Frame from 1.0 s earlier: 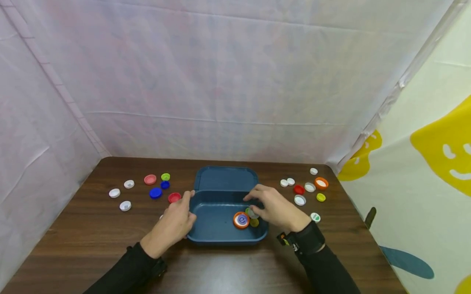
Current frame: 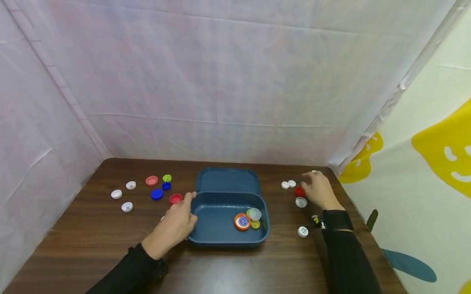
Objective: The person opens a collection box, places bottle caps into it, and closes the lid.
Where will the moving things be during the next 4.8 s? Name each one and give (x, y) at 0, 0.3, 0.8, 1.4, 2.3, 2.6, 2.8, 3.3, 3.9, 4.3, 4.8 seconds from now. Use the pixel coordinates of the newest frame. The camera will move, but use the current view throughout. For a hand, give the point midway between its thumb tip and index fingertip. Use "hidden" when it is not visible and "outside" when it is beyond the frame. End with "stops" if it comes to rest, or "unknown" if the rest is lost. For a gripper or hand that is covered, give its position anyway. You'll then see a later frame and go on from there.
large orange cap with white liner: (322, 184) (322, 184) (320, 183) (314, 185) (309, 187) (309, 186) (308, 188) (307, 189) (289, 185) (259, 193) (242, 222)
wide white bottle cap: (311, 189) (311, 189) (311, 189) (305, 191) (298, 193) stops
red bottle cap: (300, 192) (300, 192) (300, 192) (295, 193) (288, 194) stops
right hand: (299, 179) (312, 177) (317, 181) (311, 184) (304, 186) (304, 186) (303, 189) (303, 192) (287, 189) (256, 200) (238, 221)

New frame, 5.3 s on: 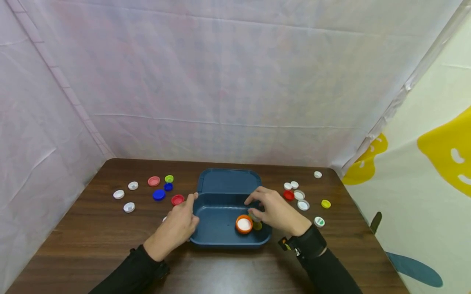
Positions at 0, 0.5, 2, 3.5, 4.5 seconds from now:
wide white bottle cap: (299, 195) hidden (295, 195) (256, 237) (256, 237)
right hand: (246, 208) (267, 189) (290, 195) (247, 220) (264, 193)

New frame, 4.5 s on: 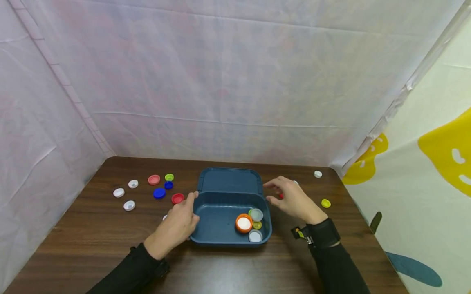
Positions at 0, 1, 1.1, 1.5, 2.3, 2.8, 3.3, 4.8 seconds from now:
red bottle cap: (281, 194) (283, 194) (281, 195) (280, 196) (280, 194) (277, 190) (261, 200) (244, 222)
right hand: (264, 193) (278, 195) (278, 195) (276, 196) (275, 196) (271, 191) (256, 202) (255, 199)

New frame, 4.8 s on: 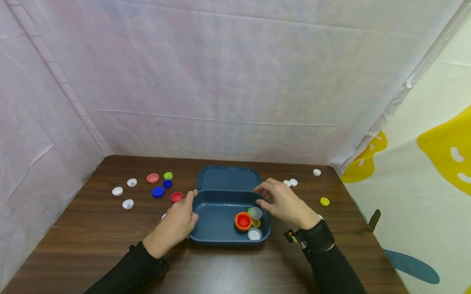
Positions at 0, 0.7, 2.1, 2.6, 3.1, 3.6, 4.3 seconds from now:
small white bottle cap: (316, 172) hidden hidden (298, 178) (259, 197) (243, 225) (242, 225)
right hand: (254, 198) (295, 173) (307, 178) (292, 177) (254, 198) (236, 226) (244, 211)

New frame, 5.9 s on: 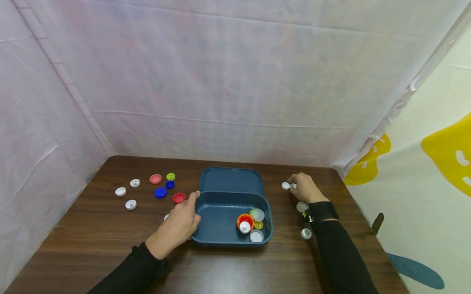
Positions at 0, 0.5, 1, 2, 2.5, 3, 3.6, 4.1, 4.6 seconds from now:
small white bottle cap: (293, 185) (292, 185) (264, 197) (246, 223) stops
small white bottle cap: (286, 185) (285, 185) (285, 185) (285, 185) (285, 185) (285, 185) (285, 185) (281, 190) (275, 188)
right hand: (287, 185) (286, 185) (259, 198) (243, 222) (249, 215) (259, 201) (275, 183) (275, 189) (269, 188)

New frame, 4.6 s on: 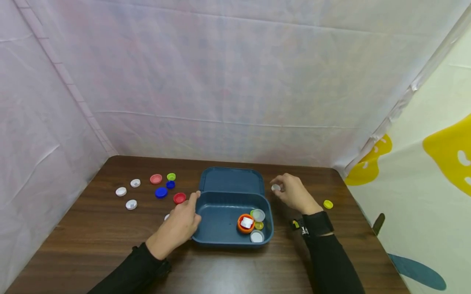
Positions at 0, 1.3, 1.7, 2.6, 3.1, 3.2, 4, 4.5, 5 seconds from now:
small white bottle cap: (276, 188) (211, 208) stops
wide white bottle cap: (303, 207) (303, 207) (303, 207) (303, 207) (303, 207) (302, 206) (299, 205) (281, 202) (256, 209)
right hand: (270, 188) (236, 215) (239, 212) (276, 196) (293, 201) (295, 202) (291, 204) (274, 201) (249, 209)

